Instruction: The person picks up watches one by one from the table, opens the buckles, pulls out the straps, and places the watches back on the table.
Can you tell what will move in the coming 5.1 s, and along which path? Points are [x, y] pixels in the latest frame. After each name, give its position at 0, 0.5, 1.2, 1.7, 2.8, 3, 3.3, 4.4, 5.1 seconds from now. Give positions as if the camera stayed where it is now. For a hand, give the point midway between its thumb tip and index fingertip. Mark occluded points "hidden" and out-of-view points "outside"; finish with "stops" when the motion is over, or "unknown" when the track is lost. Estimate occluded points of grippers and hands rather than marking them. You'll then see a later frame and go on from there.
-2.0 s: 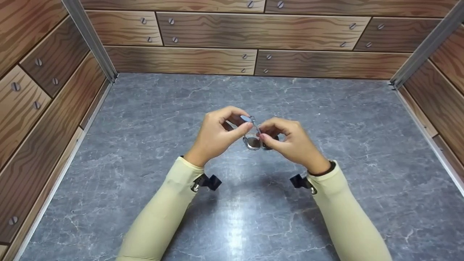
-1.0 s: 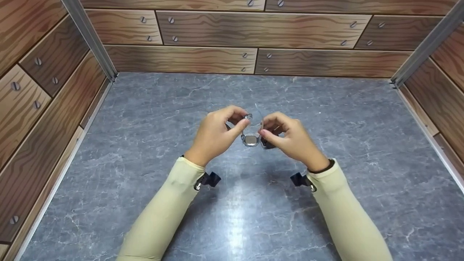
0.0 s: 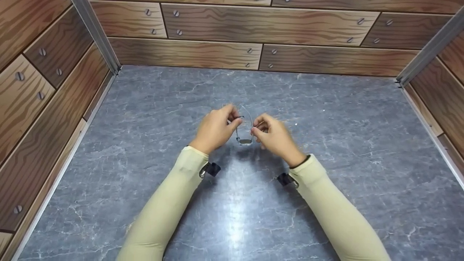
black round-faced watch: [274, 132] [274, 132] [274, 132] [274, 132] [274, 132] [274, 132] [274, 132] [277, 128] [274, 116]
left hand: [247, 124] [242, 124] [239, 128] [239, 118] [233, 112] [235, 115] [235, 120] [240, 126] [250, 120]
right hand: [258, 132] [254, 132] [252, 133] [271, 125] [291, 129] [292, 130] [293, 133] [291, 138] [289, 122]

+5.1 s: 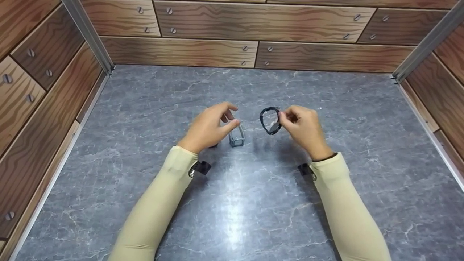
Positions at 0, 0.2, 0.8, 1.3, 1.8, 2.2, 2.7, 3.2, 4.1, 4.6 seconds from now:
black round-faced watch: [270, 121] [271, 119] [262, 126] [258, 127] [260, 135] [255, 135] [256, 133] [254, 128] stops
left hand: [246, 120] [252, 120] [262, 134] [259, 129] [261, 136] [260, 130] [257, 128] [255, 121] [261, 125] [261, 128]
right hand: [286, 121] [287, 118] [280, 125] [275, 129] [268, 132] [267, 131] [268, 128] [267, 125] [263, 127] [262, 128]

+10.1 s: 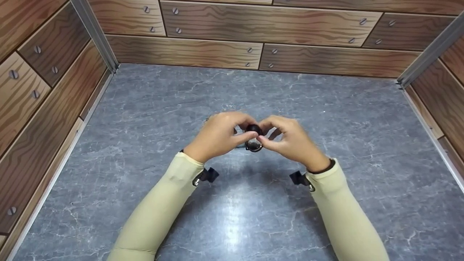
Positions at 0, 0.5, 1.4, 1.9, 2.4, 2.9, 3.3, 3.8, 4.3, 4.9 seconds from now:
black round-faced watch: [254, 138] [255, 136] [255, 137] [255, 138] [253, 139] [256, 144] [258, 144] [260, 145] [266, 145] [264, 145]
left hand: [264, 135] [263, 131] [260, 123] [258, 119] [256, 120] [257, 123] [259, 123] [261, 125] [263, 125] [265, 134]
right hand: [263, 139] [265, 137] [266, 135] [265, 135] [263, 137] [261, 138] [262, 137] [265, 137] [272, 136] [271, 134]

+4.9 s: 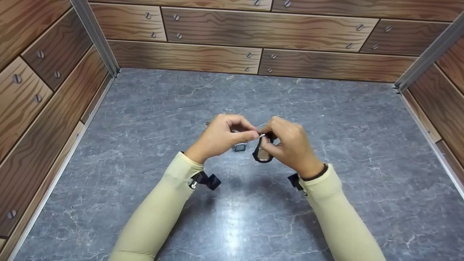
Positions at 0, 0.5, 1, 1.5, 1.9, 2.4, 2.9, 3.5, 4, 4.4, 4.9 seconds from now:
black round-faced watch: [263, 148] [262, 146] [257, 141] stops
left hand: [264, 137] [265, 137] [262, 130] [266, 136] [266, 139] [266, 140] [266, 138] [263, 132] [262, 128] [264, 130] [266, 132]

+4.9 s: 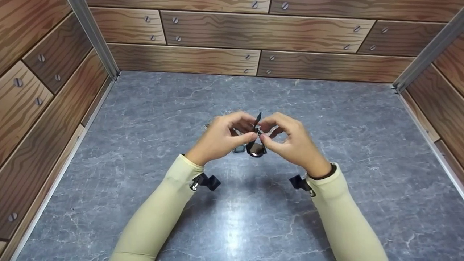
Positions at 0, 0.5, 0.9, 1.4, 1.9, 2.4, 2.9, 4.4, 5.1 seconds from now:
black round-faced watch: [256, 143] [256, 144] [257, 141] [257, 140] [257, 140] [258, 138] [259, 137] [264, 133] [262, 133]
left hand: [265, 133] [267, 134] [267, 134] [264, 136] [264, 137] [264, 136] [265, 138] [262, 136] [257, 125]
right hand: [266, 136] [265, 139] [266, 138] [266, 136] [267, 135] [270, 132] [273, 131] [289, 119] [290, 115]

